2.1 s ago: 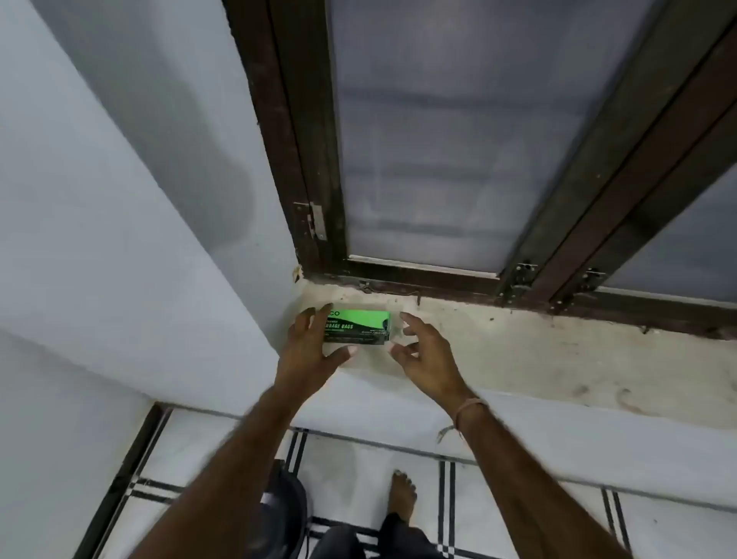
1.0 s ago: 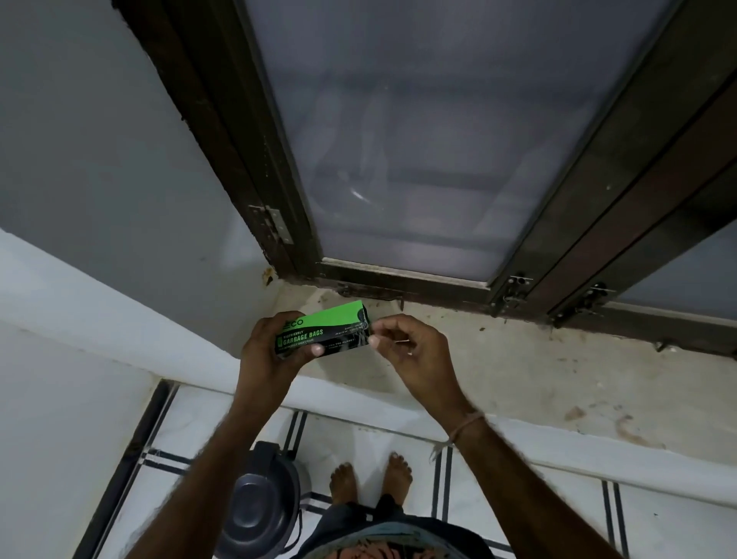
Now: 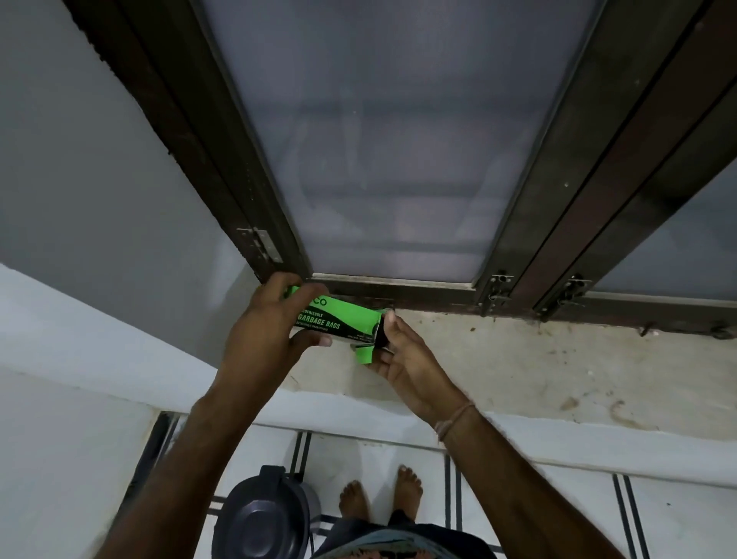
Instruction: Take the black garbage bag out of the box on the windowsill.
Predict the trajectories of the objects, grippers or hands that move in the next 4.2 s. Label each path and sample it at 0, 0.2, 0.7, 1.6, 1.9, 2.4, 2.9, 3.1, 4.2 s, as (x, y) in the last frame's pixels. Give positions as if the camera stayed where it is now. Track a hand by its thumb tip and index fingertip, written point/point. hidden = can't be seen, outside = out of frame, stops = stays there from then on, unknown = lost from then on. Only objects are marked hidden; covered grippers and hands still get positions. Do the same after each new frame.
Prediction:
green and black garbage bag box: (334, 319) (312, 332) (319, 347) stops
roll of black garbage bags: (381, 333) (372, 333) (377, 338) (311, 403) (304, 411) (279, 439) (274, 442) (268, 433) (283, 436)
black garbage bag: hidden hidden hidden hidden (329, 384) (309, 432) (308, 442) (318, 416) (327, 426)
left hand: (325, 336)/(323, 293) (304, 352)/(296, 316) (350, 350)/(330, 333) (301, 368)/(323, 364) (280, 367)/(319, 369) (268, 382)/(313, 386) (273, 394)/(308, 385) (270, 386)/(302, 381) (279, 390)/(316, 393)
right hand: (386, 318)/(364, 318) (395, 326)/(392, 324) (402, 349)/(403, 344) (301, 386)/(315, 376) (333, 369)/(326, 384) (289, 390)/(303, 388) (290, 391)/(298, 400) (349, 370)/(339, 381) (333, 373)/(316, 382)

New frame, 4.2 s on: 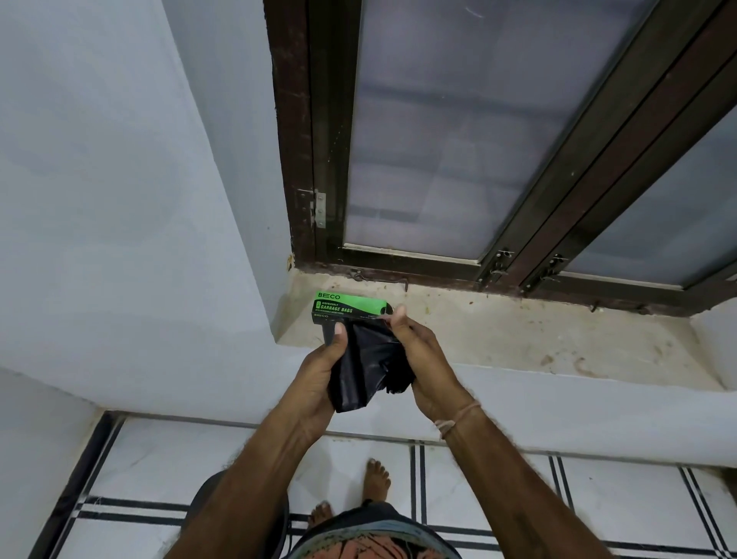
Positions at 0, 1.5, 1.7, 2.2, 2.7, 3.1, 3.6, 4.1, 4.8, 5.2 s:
green and black garbage bag box: (350, 309) (350, 309) (350, 309) (350, 309) (350, 309) (352, 310) (341, 313) (346, 308) (369, 308) (376, 313)
roll of black garbage bags: (343, 368) (336, 368) (347, 365) (334, 361) (359, 338) (410, 312) (432, 312) (430, 299) (416, 292) hidden
black garbage bag: (383, 357) (389, 368) (387, 367) (402, 363) (412, 401) (444, 366) (468, 349) (472, 324) (452, 328) (457, 323)
left hand: (345, 324)/(368, 334) (339, 325)/(362, 336) (340, 325)/(371, 335) (328, 327)/(346, 338) (344, 316)/(358, 316) (361, 298)/(346, 292) (357, 327)/(348, 296) (366, 322)/(356, 289) (391, 316)/(370, 291) (396, 322)/(376, 294)
right hand: (391, 311)/(370, 323) (368, 343)/(368, 356) (378, 329)/(365, 340) (404, 319)/(404, 334) (395, 333)/(373, 344) (432, 313)/(423, 313) (450, 309)/(443, 307) (447, 293)/(445, 285) (432, 295)/(421, 290) (439, 288)/(433, 283)

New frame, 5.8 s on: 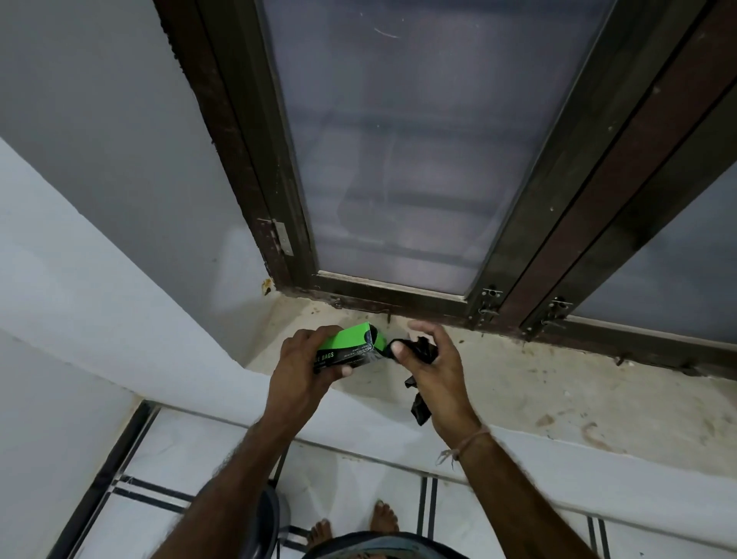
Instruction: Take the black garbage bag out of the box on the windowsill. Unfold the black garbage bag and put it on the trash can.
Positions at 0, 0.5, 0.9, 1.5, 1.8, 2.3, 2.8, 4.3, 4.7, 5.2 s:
green and black garbage bag box: (339, 348) (334, 348) (330, 344) (335, 343) (337, 344) (329, 349) (322, 350) stops
black garbage bag: (418, 375) (420, 376) (419, 368) (406, 360) (400, 362) (393, 373) (375, 396) outside outside outside
left hand: (350, 365)/(338, 330) (341, 365)/(332, 329) (337, 360)/(326, 326) (338, 360)/(332, 323) (341, 363)/(336, 326) (330, 365)/(332, 330) (350, 368)/(347, 376) outside outside outside
right hand: (397, 345)/(406, 326) (409, 340)/(400, 349) (403, 331)/(391, 315) (376, 334)/(375, 319) (372, 336)/(377, 329) (366, 352)/(366, 336) (382, 356)/(359, 361) outside outside outside

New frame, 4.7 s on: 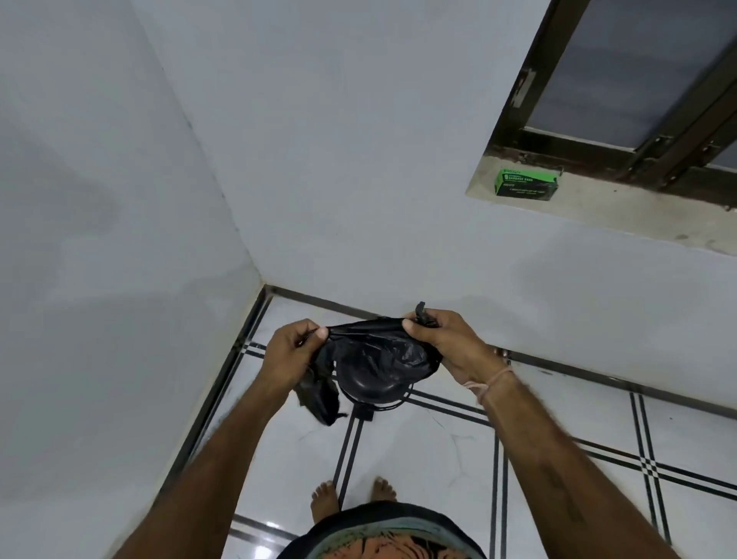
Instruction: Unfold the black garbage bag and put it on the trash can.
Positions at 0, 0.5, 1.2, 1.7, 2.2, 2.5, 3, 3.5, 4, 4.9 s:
black garbage bag: (366, 355) (369, 349) (327, 373) (333, 351) (330, 341) (330, 340) (334, 340) (334, 344) (348, 368) (340, 366)
left hand: (326, 329)/(326, 345) (335, 330)/(337, 355) (323, 325)/(335, 337) (330, 326)/(337, 333) (322, 315)/(334, 320) (326, 312)/(337, 319) (325, 320)/(333, 327) (323, 327)/(333, 335) (299, 331)/(311, 349) (341, 329)/(346, 349)
right hand: (401, 325)/(398, 324) (393, 308)/(392, 317) (346, 334)/(341, 341) (336, 326)/(331, 330) (338, 316)/(337, 322) (336, 316)/(333, 320) (346, 313)/(333, 323) (339, 329)/(336, 331) (389, 313)/(375, 323) (349, 339)/(353, 353)

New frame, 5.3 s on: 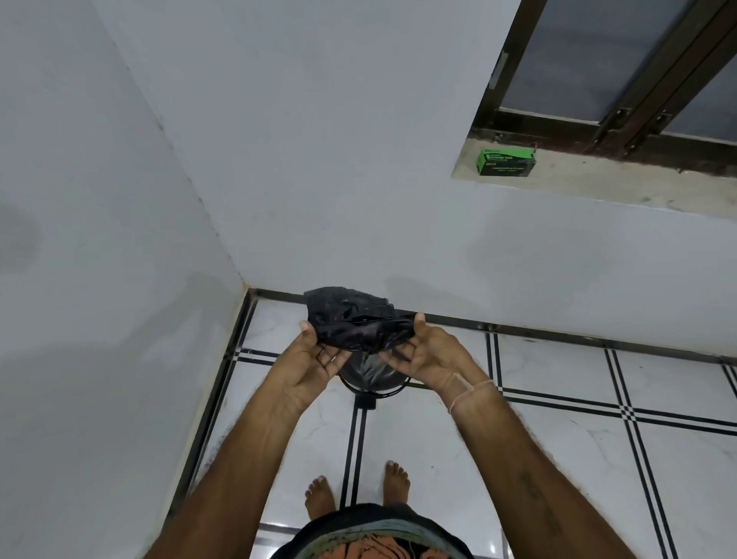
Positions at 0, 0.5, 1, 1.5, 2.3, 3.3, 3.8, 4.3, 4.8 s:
black garbage bag: (360, 328) (351, 355) (355, 343) (342, 346) (328, 321) (348, 323) (364, 351) (369, 343) (372, 337)
left hand: (309, 318)/(334, 324) (293, 309)/(311, 318) (270, 322)/(296, 332) (269, 318)/(298, 320) (259, 283)/(289, 293) (295, 301)/(312, 313) (321, 333)/(332, 340) (324, 328)/(338, 325) (334, 331)/(341, 335)
right hand: (411, 316)/(397, 323) (381, 338)/(377, 344) (427, 309)/(414, 303) (398, 318)/(399, 311) (363, 291)/(375, 278) (387, 296)/(375, 301) (404, 330)/(396, 336) (408, 340)/(407, 334) (403, 335)/(401, 343)

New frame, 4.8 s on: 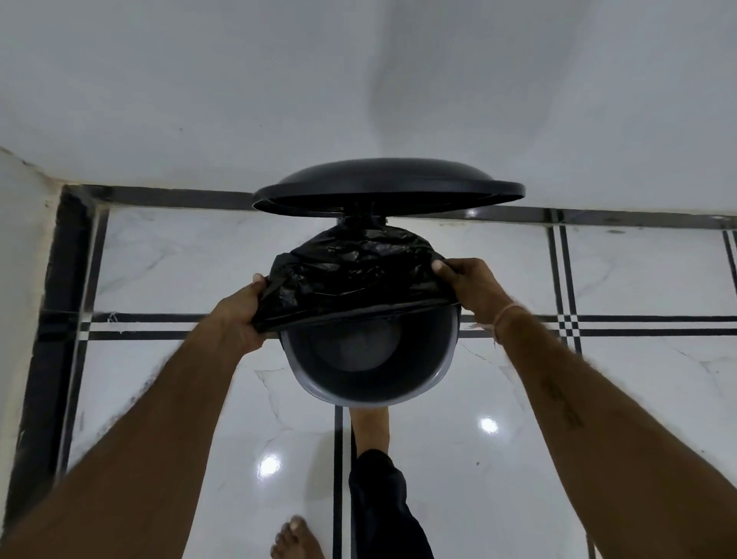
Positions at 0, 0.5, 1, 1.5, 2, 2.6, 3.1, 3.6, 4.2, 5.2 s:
black garbage bag: (357, 279) (360, 300) (364, 311) (366, 317) (366, 318) (367, 311) (364, 309) (366, 309) (366, 310) (371, 307)
left hand: (265, 274)/(280, 284) (266, 320)/(280, 326) (274, 362)/(281, 369) (297, 381)/(305, 383) (309, 390)/(301, 390) (291, 359)/(303, 364) (293, 347)/(301, 353) (281, 294)/(286, 302) (299, 253)/(304, 269) (281, 271)/(300, 291)
right hand: (430, 264)/(427, 282) (444, 311)/(455, 302) (444, 350)/(440, 359) (429, 384)/(416, 391) (437, 392)/(418, 398) (453, 367)/(426, 366) (450, 341)/(430, 346) (455, 282)/(452, 298) (430, 244)/(428, 260) (320, 269)/(327, 261)

